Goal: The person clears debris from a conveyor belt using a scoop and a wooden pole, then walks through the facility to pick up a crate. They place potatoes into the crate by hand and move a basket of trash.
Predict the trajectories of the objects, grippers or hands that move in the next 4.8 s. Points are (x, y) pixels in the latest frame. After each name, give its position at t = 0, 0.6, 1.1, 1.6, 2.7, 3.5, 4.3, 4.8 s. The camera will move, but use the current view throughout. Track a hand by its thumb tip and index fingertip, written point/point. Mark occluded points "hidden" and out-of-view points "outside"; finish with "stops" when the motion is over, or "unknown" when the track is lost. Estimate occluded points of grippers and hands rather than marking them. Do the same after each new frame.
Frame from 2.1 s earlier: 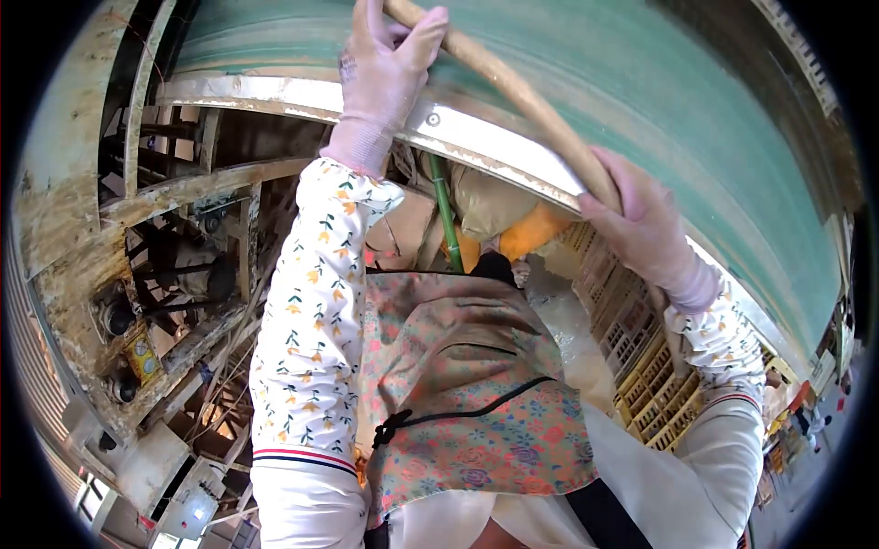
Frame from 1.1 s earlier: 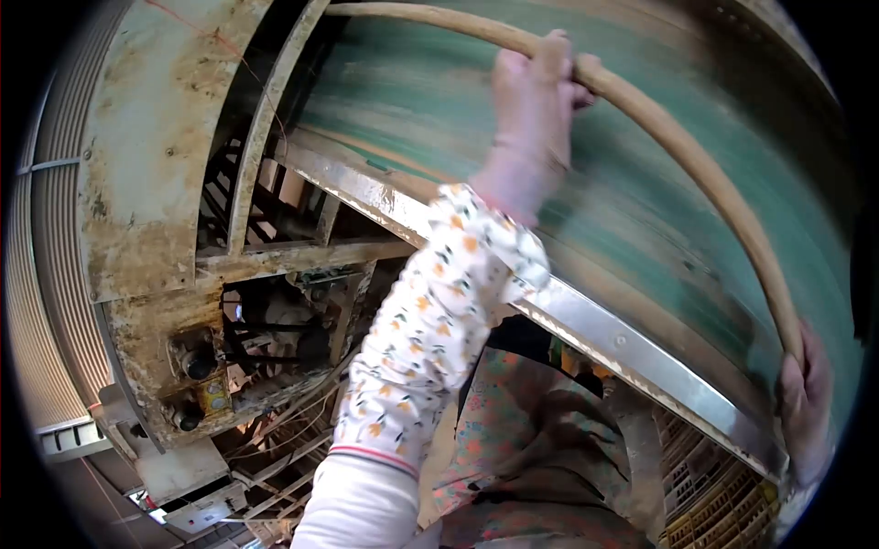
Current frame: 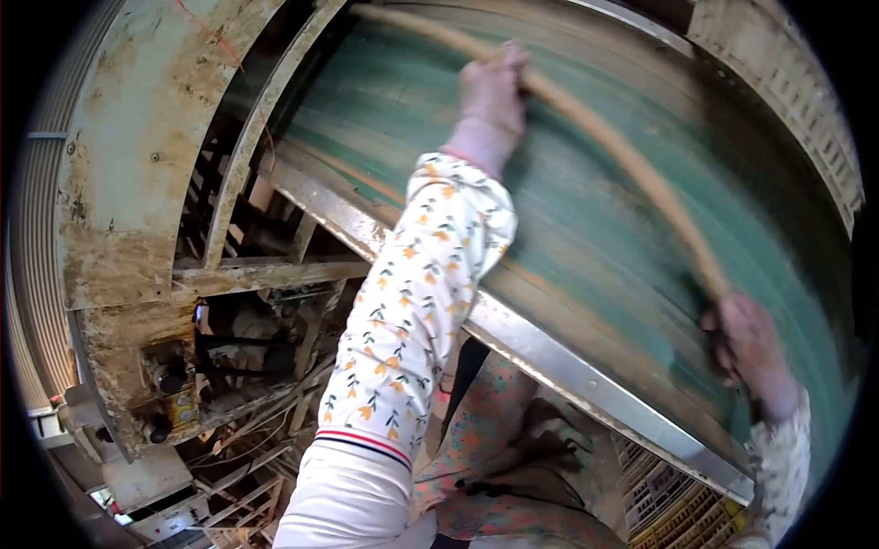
long wooden pole: (602, 135) (533, 183) (598, 95) (691, 119) hidden (677, 231) (561, 117) (512, 127)
left hand: (508, 44)/(512, 51) (425, 56)/(420, 58) (499, 44)/(489, 57) (549, 46)/(556, 64) (552, 82)/(611, 95) (499, 258)/(465, 260) (463, 208)/(416, 141) (457, 210)/(412, 134)
right hand: (727, 305)/(719, 330) (595, 250)/(595, 291) (668, 183)/(678, 197) (789, 336)/(791, 323) unknown

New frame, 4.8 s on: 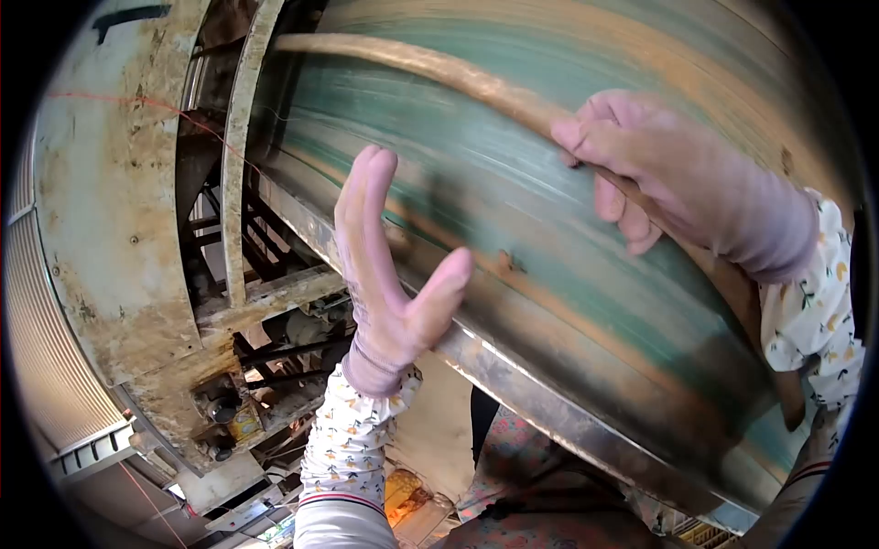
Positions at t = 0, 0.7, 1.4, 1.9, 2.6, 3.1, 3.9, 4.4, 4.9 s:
long wooden pole: (536, 113) (463, 13) outside outside (402, 54) (379, 99) (392, 84) (748, 231) (763, 254)
left hand: (467, 258)/(378, 156) (461, 266)/(380, 164) (465, 269)/(379, 160) (459, 271)/(376, 159) (409, 218)/(360, 125) (413, 219)/(355, 128) (417, 216)/(351, 129) (455, 229)/(402, 137) (437, 211)/(383, 139)
right hand: (548, 125)/(562, 172) (480, 10)/(468, 11) outside outside (419, 61)/(428, 77) (389, 93)/(404, 100) (402, 90)/(421, 95) (781, 342)/(784, 254) (771, 371)/(793, 292)

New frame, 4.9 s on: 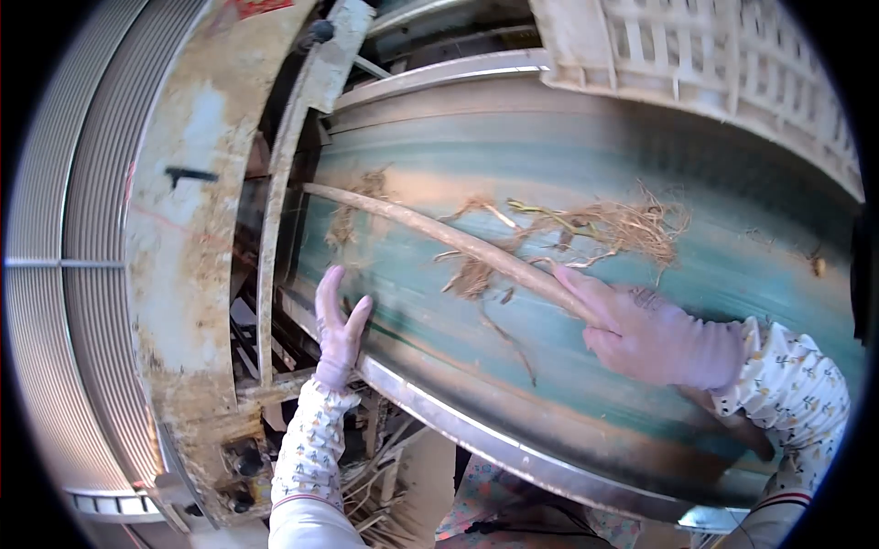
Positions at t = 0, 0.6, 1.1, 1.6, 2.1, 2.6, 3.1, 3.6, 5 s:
long wooden pole: (515, 269) (468, 436) (498, 443) (502, 461) (460, 421) (458, 409) (355, 424) (341, 428) (367, 503)
left hand: (368, 302)/(341, 270) (450, 339)/(430, 330) (420, 304)/(408, 295) (378, 270)/(375, 273) (366, 271)/(356, 271) (361, 264)/(353, 264) (307, 300)/(295, 289) (295, 312)/(282, 304) (297, 289)/(296, 279)
right hand: (587, 338)/(564, 279) outside outside/(572, 530) outside outside/(508, 502) (500, 511)/(493, 493) (371, 490)/(386, 487) (370, 468)/(379, 460) (357, 503)/(380, 525)

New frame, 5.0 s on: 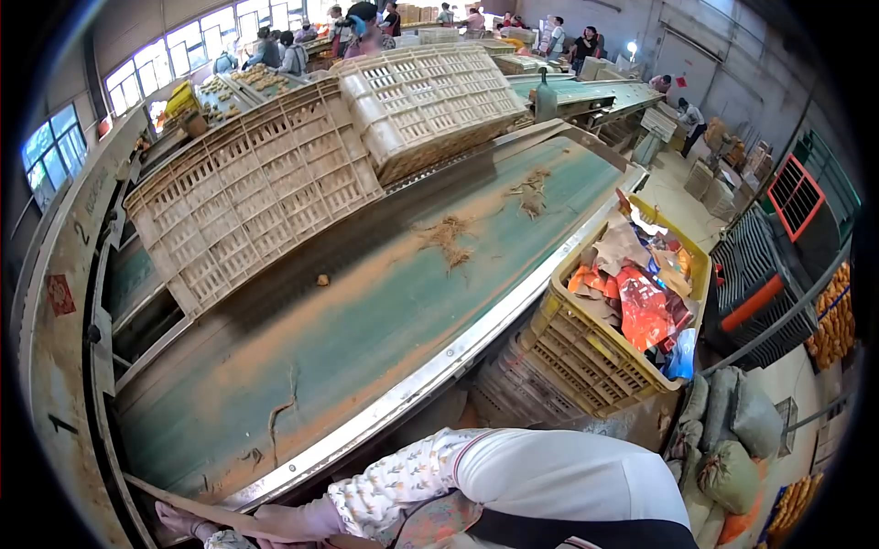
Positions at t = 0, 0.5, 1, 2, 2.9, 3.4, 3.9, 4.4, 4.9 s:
long wooden pole: (244, 523) (240, 518) (241, 486) (215, 434) (193, 463) (173, 469) (197, 466) (291, 475) (315, 504)
left hand: (160, 503)/(157, 502) (160, 504)/(158, 500) (159, 501)/(156, 498) (162, 497)/(161, 495) (162, 500)/(159, 495) (167, 503)/(161, 494) (159, 502)/(156, 495) (239, 478)/(222, 467) (416, 464)/(399, 464)
right hand: (239, 525)/outside (237, 521)/outside (266, 522)/(298, 534) (231, 439)/(229, 426) (202, 470)/(201, 460) (225, 467)/(228, 471) (201, 469)/(216, 477) (466, 436)/(460, 431) (503, 439)/(501, 432)

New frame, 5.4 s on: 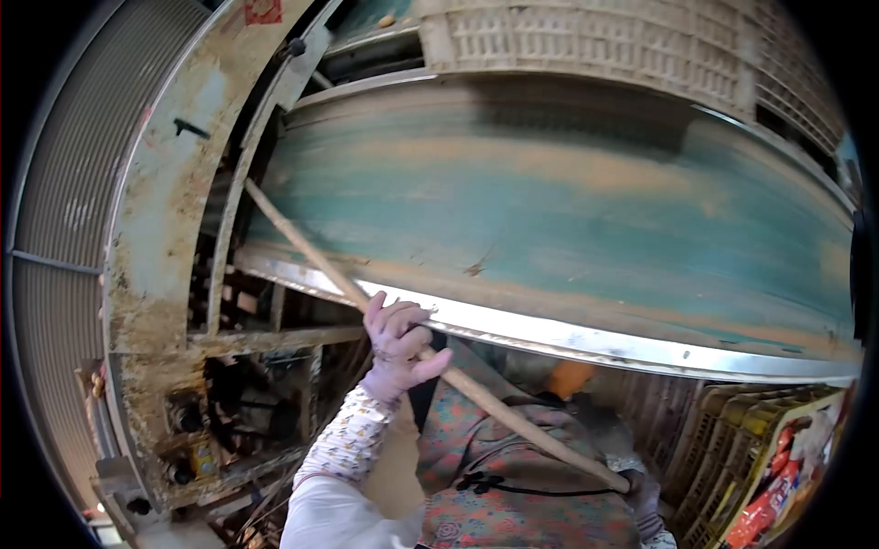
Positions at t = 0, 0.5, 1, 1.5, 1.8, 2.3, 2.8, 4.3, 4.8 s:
long wooden pole: (446, 373) (509, 436) (565, 452) (746, 548) hidden hidden (548, 308) (447, 128) (427, 139)
left hand: (447, 351)/(424, 344) (404, 329)/(400, 314) (349, 307)/(356, 324) (693, 538)/(714, 529) (724, 465)/(762, 474) (702, 226)/(766, 236) (530, 253)/(500, 208) (350, 250)/(350, 244) (349, 254)/(347, 248)
right hand: (604, 488)/(618, 475) (593, 481)/(594, 462) (626, 510)/(640, 493) unknown

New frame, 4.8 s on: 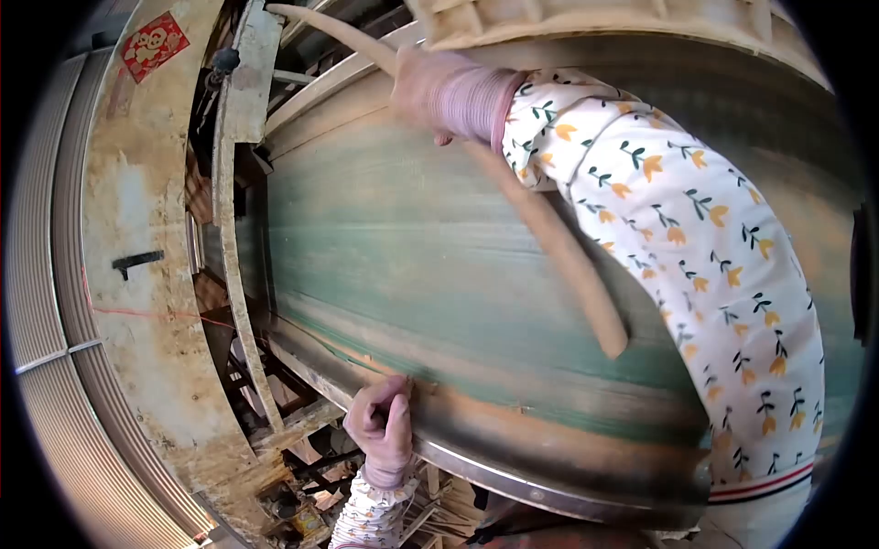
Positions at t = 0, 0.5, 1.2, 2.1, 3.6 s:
long wooden pole: (474, 144) (527, 125) (368, 62) (445, 128) (685, 496)
left hand: (399, 398)/(395, 384) (409, 394)/(401, 383) (404, 400)/(397, 388) (397, 399)/(388, 389) (645, 433)/(623, 379)
right hand: (436, 111)/(433, 97) (650, 317)/(638, 265) (383, 115)/(404, 112) (627, 335)/(629, 306) outside/(721, 548)

